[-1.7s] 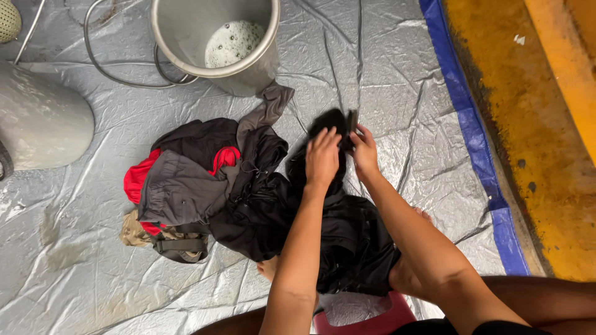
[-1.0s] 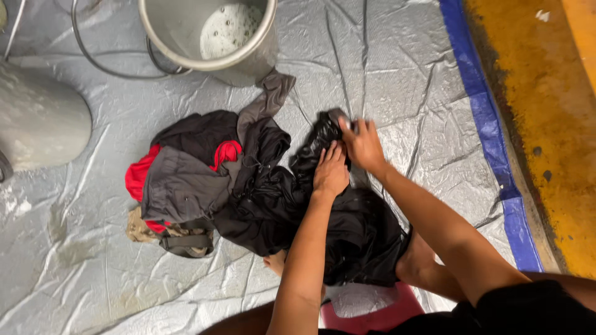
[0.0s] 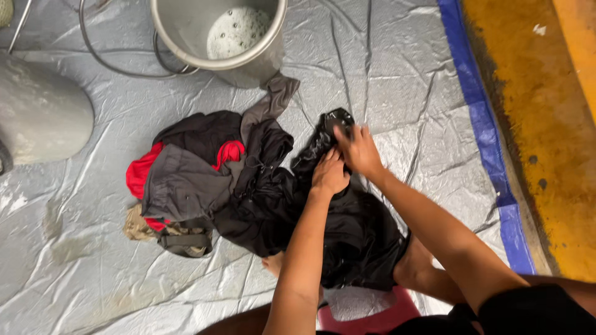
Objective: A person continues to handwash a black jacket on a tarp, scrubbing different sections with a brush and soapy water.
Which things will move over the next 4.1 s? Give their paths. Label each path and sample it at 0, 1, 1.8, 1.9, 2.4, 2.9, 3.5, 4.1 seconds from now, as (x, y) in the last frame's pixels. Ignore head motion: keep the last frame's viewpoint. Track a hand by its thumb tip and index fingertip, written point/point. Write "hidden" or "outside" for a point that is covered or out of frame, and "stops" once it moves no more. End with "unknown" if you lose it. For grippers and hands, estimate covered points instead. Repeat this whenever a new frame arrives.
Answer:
dark scrub brush: (341, 133) (344, 137) (355, 124) (347, 133) (345, 154) (343, 161) (359, 137) (355, 114)
left hand: (351, 177)/(349, 157) (351, 179)/(347, 161) (335, 153)/(343, 131) (335, 153)/(339, 136) (332, 154)/(342, 131) (330, 157)/(338, 125) (330, 159)/(339, 126) (336, 168)/(344, 150)
right hand: (339, 145)/(331, 130) (345, 159)/(340, 143) (354, 141)/(353, 121) (351, 153)/(346, 137) (361, 164)/(340, 158) (361, 164)/(337, 162) (369, 146)/(349, 138) (359, 131)/(346, 113)

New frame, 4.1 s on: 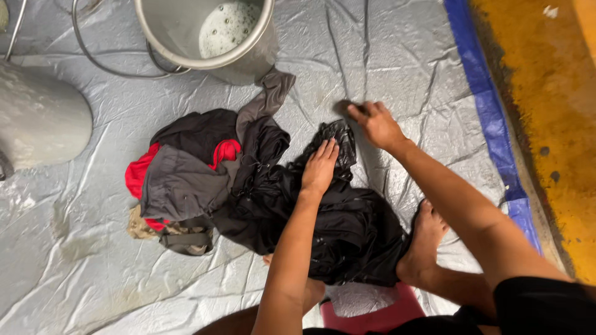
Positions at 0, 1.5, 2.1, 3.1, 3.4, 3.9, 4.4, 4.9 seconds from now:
dark scrub brush: (350, 109) (372, 123) (361, 124) (341, 121) (323, 145) (340, 130) (365, 128) (332, 124)
left hand: (332, 165)/(341, 146) (352, 167)/(351, 160) (335, 129)/(333, 128) (335, 165)/(331, 148) (351, 179)/(332, 154) (347, 183)/(332, 154) (343, 149)/(335, 135) (327, 159)/(318, 142)
right hand: (354, 126)/(341, 108) (371, 142)/(375, 118) (358, 142)/(365, 117) (334, 138)/(330, 117) (329, 161)/(314, 148) (350, 149)/(332, 135) (361, 138)/(363, 119) (331, 141)/(327, 123)

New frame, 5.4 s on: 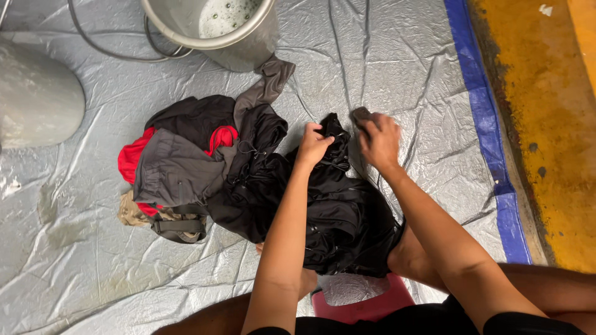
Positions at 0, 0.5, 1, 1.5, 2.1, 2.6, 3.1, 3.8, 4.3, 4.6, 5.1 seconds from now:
black jacket with white logo: (326, 210) (325, 214) (326, 228) (329, 250) (327, 234) (328, 236) (324, 236) (327, 239) (324, 231) (319, 198) (318, 166)
left hand: (339, 140)/(324, 128) (335, 137)/(335, 120) (353, 125)/(348, 122) (353, 130)/(345, 104) (358, 108)/(345, 116) (352, 121)/(337, 110) (325, 107)/(329, 83) (359, 128)/(360, 122) (322, 117)/(314, 70) (332, 158)/(322, 133) (337, 113)/(326, 91)
right hand: (359, 136)/(359, 126) (340, 148)/(343, 134) (354, 125)/(358, 119) (361, 92)/(372, 82) (366, 100)/(379, 99) (362, 123)/(374, 97) (398, 108)/(376, 87) (382, 122)/(369, 88) (353, 38)/(362, 36) outside (332, 92)/(333, 76)

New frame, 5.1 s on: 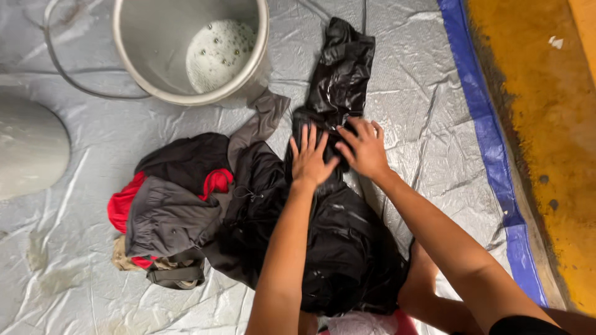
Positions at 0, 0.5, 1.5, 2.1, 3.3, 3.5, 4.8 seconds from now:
black jacket with white logo: (321, 223) (324, 214) (318, 212) (317, 188) (324, 216) (321, 208) (308, 192)
left hand: (339, 163)/(327, 137) (334, 146)/(332, 117) (323, 185)/(299, 146) (337, 207)/(309, 165) (330, 280)/(320, 243) (334, 284)/(317, 237) (358, 242)/(340, 218)
right hand: (335, 147)/(336, 129) (319, 173)/(334, 122) (323, 175)/(326, 143) (329, 153)/(335, 124) (371, 280)/(373, 247) (376, 247)/(384, 217) (346, 183)/(331, 174)

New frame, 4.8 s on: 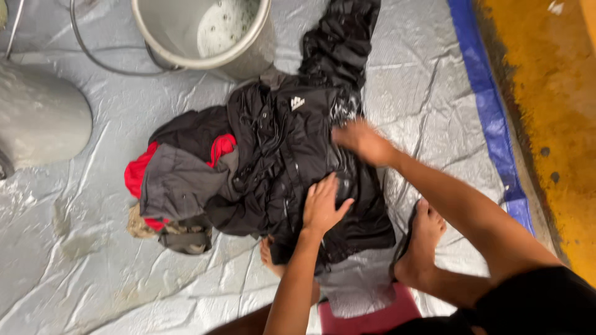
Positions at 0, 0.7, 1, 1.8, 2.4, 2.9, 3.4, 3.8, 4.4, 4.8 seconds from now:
dark scrub brush: (345, 136) (364, 196) (364, 195) (363, 158) (361, 180) (326, 116) (394, 144) (333, 127) (396, 120) (329, 84)
black jacket with white logo: (307, 158) (311, 165) (313, 164) (310, 150) (303, 145) (295, 134) (340, 152) (350, 169) (372, 140) (362, 145)
left hand: (355, 205)/(338, 184) (332, 204)/(329, 179) (341, 207)/(320, 175) (334, 163)/(315, 129) (338, 205)/(331, 167) (352, 197)/(327, 155) (398, 241)/(392, 206) (340, 171)/(314, 145) (361, 145)/(357, 111) (313, 178)/(317, 143)
right hand: (342, 146)/(327, 137) (362, 218)/(345, 215) (362, 205)/(343, 201) (362, 169)/(347, 156) (365, 182)/(355, 167) (327, 136)/(322, 111) (381, 168)/(390, 144) (335, 152)/(335, 126) (382, 134)/(405, 121) (320, 62)/(333, 70)

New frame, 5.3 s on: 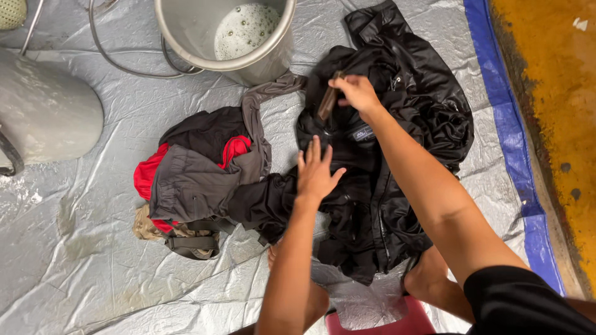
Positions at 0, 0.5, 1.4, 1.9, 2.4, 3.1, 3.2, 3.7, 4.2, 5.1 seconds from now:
dark scrub brush: (330, 97) (371, 70) (351, 132) (343, 135) (290, 90) (281, 103) (288, 109) (276, 101) (288, 81) (355, 87)
grey bucket of soapy water: (229, 26) (229, 26) (229, 26) (229, 26) (229, 26) (224, 30) (229, 36) (257, 62) (268, 85) (226, 5)
left hand: (348, 171)/(332, 146) (339, 156)/(338, 146) (345, 181)/(337, 162) (338, 176)/(332, 165) (271, 113)/(254, 88) (268, 105)/(263, 86) (276, 112)/(272, 93) (291, 136)/(294, 126) (295, 152)/(294, 140) (278, 90)/(261, 56)
right hand: (326, 82)/(328, 88) (376, 52)/(381, 47) (334, 147)/(348, 129) (334, 150)/(346, 132) (280, 105)/(290, 75) (275, 121)/(275, 84) (282, 126)/(281, 89) (272, 129)/(267, 86) (278, 87)/(283, 81) (359, 88)/(361, 80)

